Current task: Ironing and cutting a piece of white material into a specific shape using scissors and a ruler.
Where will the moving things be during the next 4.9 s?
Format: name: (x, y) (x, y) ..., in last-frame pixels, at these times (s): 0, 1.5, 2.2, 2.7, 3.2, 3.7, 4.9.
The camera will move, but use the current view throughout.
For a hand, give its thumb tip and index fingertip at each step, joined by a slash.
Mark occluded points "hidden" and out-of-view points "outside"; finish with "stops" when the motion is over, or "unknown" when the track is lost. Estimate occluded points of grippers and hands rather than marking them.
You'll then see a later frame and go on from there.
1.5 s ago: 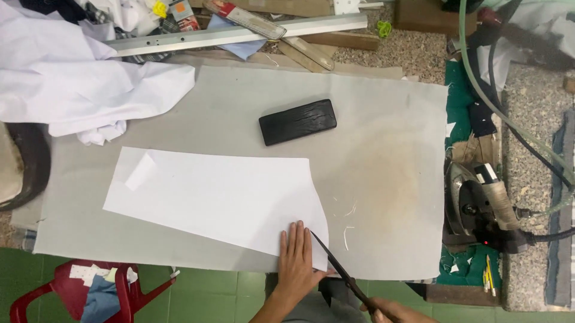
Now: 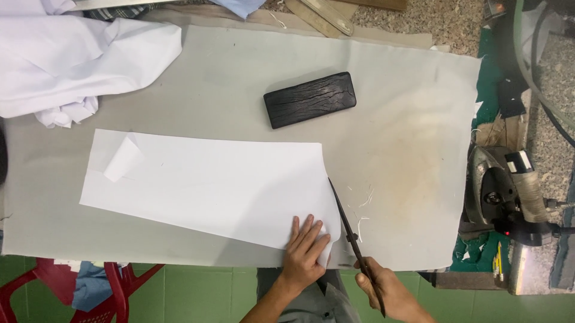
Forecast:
white sleeve-shaped fabric piece: (216, 187) (212, 184) (211, 185) (211, 185) (208, 184) (208, 185) (226, 196)
large dark tailor's scissors: (351, 237) (341, 224) (338, 217) (336, 217) (332, 210) (333, 206) (376, 171)
left hand: (331, 246)/(329, 237) (320, 248)/(323, 240) (316, 248)/(321, 242) (314, 248)/(320, 242) (312, 249)/(318, 242) (313, 249)/(318, 243) (343, 259)/(321, 235)
right hand: (356, 272)/(352, 274) (341, 259)/(339, 262) (337, 251)/(334, 253) (339, 252)/(332, 252) (330, 244)/(326, 247) (333, 239)/(329, 242) (402, 193)/(406, 196)

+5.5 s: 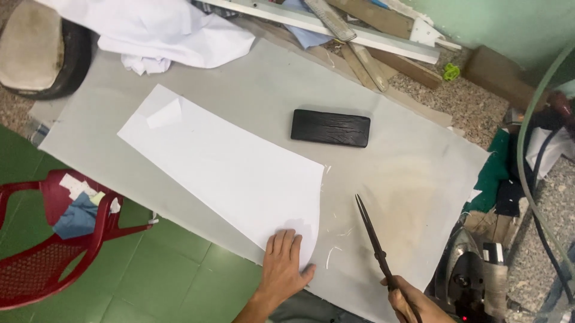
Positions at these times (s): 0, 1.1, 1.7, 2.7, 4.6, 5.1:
white sleeve-shaped fabric piece: (229, 170) (217, 157) (217, 158) (241, 174) stops
large dark tailor's scissors: (380, 256) (317, 227) (315, 220) (418, 195) stops
left hand: (313, 263)/(299, 238) (286, 238)/(285, 239) (287, 237)/(285, 239) (308, 247)/(305, 237) unknown
right hand: (391, 287)/(377, 289) (315, 256)/(302, 259) (304, 249)/(301, 255) (452, 304)/(502, 304) (278, 209)/(296, 200) (396, 289)/(420, 284)

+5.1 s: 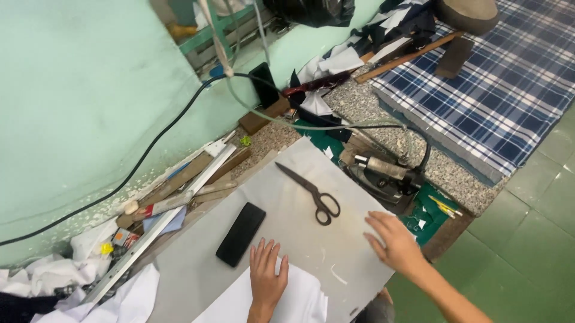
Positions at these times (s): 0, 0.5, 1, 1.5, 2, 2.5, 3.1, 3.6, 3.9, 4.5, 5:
straight brown wooden ruler: (409, 57) (409, 57) (415, 55) (321, 130) (352, 254) (362, 111) (336, 204) outside outside outside outside
tapered orange wooden ruler: (367, 57) (367, 57) (367, 57) (367, 57) (367, 57) (364, 65) (323, 116) (275, 177) (237, 225) (209, 193) (209, 193)
left hand: (285, 257)/(280, 247) (350, 127)/(352, 129) (359, 100)/(352, 102) (324, 128)/(329, 128) (294, 277)/(296, 270) (363, 118)/(364, 125) (324, 180)/(319, 184) outside outside outside outside
right hand: (365, 237)/(365, 219) (394, 100)/(388, 93) (356, 86)/(354, 85) (321, 137)/(297, 124) (376, 94)/(382, 96) (351, 83)/(340, 81) (383, 33)/(375, 35) unknown

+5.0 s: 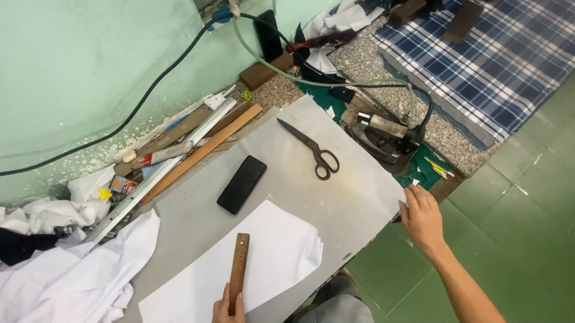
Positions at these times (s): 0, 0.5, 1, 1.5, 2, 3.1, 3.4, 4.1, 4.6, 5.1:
straight brown wooden ruler: (236, 289) (251, 310) outside outside outside outside outside outside outside (229, 248)
left hand: (241, 297)/(228, 284) (258, 315)/(239, 314) outside outside outside outside outside outside outside (228, 243)/(212, 231)
right hand: (398, 205)/(404, 192) (302, 197)/(292, 187) (249, 243)/(238, 236) (211, 232)/(206, 222) (211, 229)/(207, 223) (213, 227)/(209, 221) (212, 227)/(208, 222) (211, 227)/(207, 222) (213, 229)/(207, 222) (260, 169)/(257, 162)

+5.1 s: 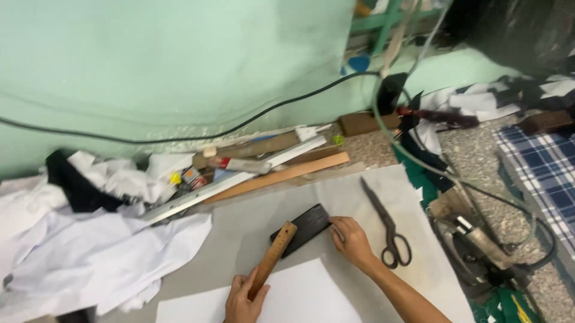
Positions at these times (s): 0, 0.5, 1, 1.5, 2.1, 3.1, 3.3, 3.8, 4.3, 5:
white sleeve-shaped fabric piece: (279, 303) (279, 303) (279, 303) (279, 303) (279, 303) (218, 277) outside (276, 290) (265, 298) (265, 298)
straight brown wooden ruler: (258, 281) (312, 252) (304, 260) outside outside outside outside stops
left hand: (267, 286)/(256, 266) (321, 258)/(307, 239) (314, 259)/(303, 242) outside outside outside outside (195, 297)/(191, 288) (251, 297)/(243, 287) outside
right hand: (331, 228)/(329, 219) (370, 112)/(402, 100) (371, 111)/(407, 102) (278, 322)/(272, 310) outside (291, 284)/(294, 277) (335, 307)/(336, 308) (337, 226)/(339, 224) (374, 109)/(398, 102) (306, 301)/(302, 286)

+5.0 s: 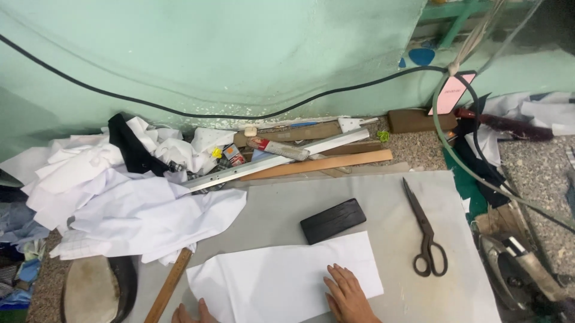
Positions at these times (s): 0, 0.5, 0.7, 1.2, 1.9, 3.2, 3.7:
white sleeve-shaped fabric piece: (283, 282) (273, 279) (249, 285) (242, 284) stops
left hand: (205, 297)/(186, 303) (185, 298)/(184, 302) (165, 297)/(154, 298) (299, 275)/(291, 263) (307, 283)/(295, 276) unknown
right hand: (326, 293)/(324, 278) (295, 313)/(302, 294) (286, 321)/(294, 301) (374, 210)/(373, 203) (417, 128)/(428, 119) outside/(322, 317) (372, 297)/(368, 283)

